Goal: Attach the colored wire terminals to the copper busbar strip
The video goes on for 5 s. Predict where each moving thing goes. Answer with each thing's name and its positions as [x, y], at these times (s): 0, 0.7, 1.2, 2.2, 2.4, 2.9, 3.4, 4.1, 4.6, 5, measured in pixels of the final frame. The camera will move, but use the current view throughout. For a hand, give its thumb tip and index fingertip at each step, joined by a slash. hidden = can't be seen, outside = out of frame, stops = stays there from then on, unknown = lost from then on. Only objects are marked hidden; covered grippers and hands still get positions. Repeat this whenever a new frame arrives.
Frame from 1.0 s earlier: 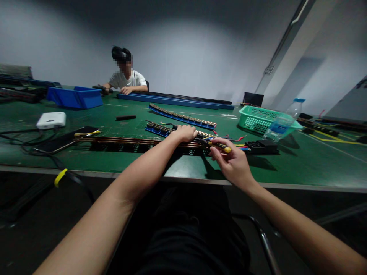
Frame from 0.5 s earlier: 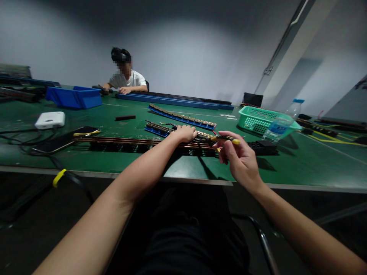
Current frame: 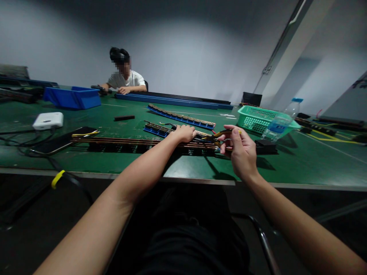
yellow-handled pliers: [222, 136] [221, 136] [215, 140] [243, 140] [235, 143] [243, 141] [273, 152] [251, 147] [226, 159] [222, 160]
right hand: [234, 127]/[225, 128] [218, 136]/[219, 130] [213, 146]/[212, 137] [246, 140]/[249, 133] [231, 146]/[230, 140] [239, 143]/[250, 132] [286, 159]/[295, 145] [251, 153]/[262, 139] [219, 165]/[212, 148] [217, 170]/[207, 153]

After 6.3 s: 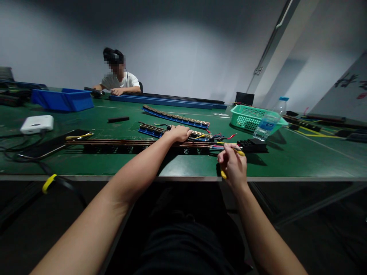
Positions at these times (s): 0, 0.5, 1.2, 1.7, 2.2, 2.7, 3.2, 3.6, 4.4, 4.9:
yellow-handled pliers: [228, 155] [221, 152] [204, 145] [207, 146] [213, 145] [218, 135] [203, 143] [205, 143] [225, 139] [222, 139]
right hand: [226, 142]/[227, 152] [243, 156]/[221, 149] [209, 143]/[201, 138] [224, 142]/[212, 139] [235, 141]/[223, 139] [218, 140]/[220, 128] [198, 146]/[195, 139] [201, 146]/[197, 138] [220, 140]/[220, 135] [219, 141]/[218, 135]

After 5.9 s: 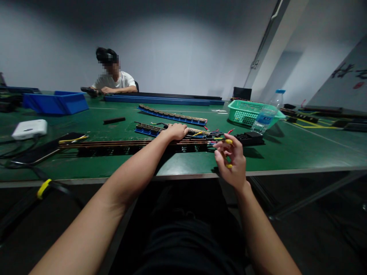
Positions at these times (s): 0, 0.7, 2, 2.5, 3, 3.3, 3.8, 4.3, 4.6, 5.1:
yellow-handled pliers: [226, 147] [210, 157] [215, 167] [203, 145] [205, 143] [205, 142] [192, 150] [212, 141] [205, 146] [212, 128]
right hand: [216, 153]/[224, 135] [204, 168]/[199, 150] [203, 180]/[205, 168] [215, 134]/[201, 137] [215, 137]/[210, 126] [203, 144]/[202, 133] [190, 156]/[186, 149] [221, 135]/[218, 135] [193, 153]/[203, 131] [210, 127]/[216, 113]

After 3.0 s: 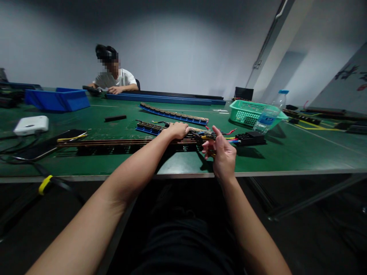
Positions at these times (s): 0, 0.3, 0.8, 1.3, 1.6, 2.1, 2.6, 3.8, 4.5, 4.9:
yellow-handled pliers: [206, 142] [207, 141] [194, 149] [214, 140] [207, 145] [214, 127] [190, 145] [215, 140] [244, 145] [236, 146]
right hand: [217, 136]/[212, 126] [205, 143]/[204, 132] [191, 155]/[188, 148] [223, 135]/[220, 135] [194, 152]/[205, 131] [212, 127]/[218, 112] [190, 147]/[185, 142] [211, 139]/[209, 134] [244, 149]/[254, 136] [232, 153]/[243, 137]

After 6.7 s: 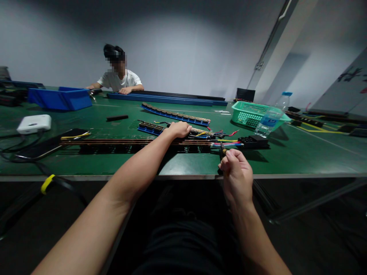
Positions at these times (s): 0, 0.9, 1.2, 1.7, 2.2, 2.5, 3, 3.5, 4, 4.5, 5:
yellow-handled pliers: [224, 153] [226, 159] [226, 158] [239, 152] [210, 135] [213, 135] [213, 136] [201, 145] [220, 133] [209, 131] [206, 136]
right hand: [227, 150]/[229, 156] [231, 154]/[230, 159] [217, 156]/[222, 154] [240, 156]/[245, 144] [207, 139]/[211, 127] [210, 138]/[214, 126] [211, 139]/[214, 128] [194, 147]/[193, 140] [225, 131]/[224, 125] [206, 132]/[205, 126] [201, 141]/[200, 135]

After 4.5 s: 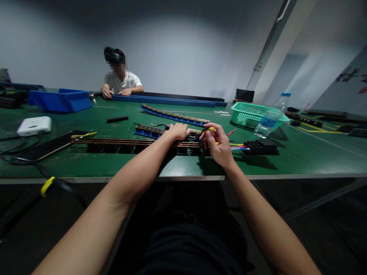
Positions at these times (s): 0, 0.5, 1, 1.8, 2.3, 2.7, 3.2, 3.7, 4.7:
yellow-handled pliers: [208, 132] [206, 138] [241, 134] [219, 138] [237, 132] [239, 143] [247, 159] [225, 167] [225, 156]
right hand: [206, 133]/[204, 128] [201, 142]/[200, 136] [249, 130]/[246, 126] [217, 141]/[214, 138] [239, 129]/[239, 130] [228, 144]/[238, 134] [238, 164]/[255, 148] [216, 169]/[210, 155] [224, 151]/[222, 155]

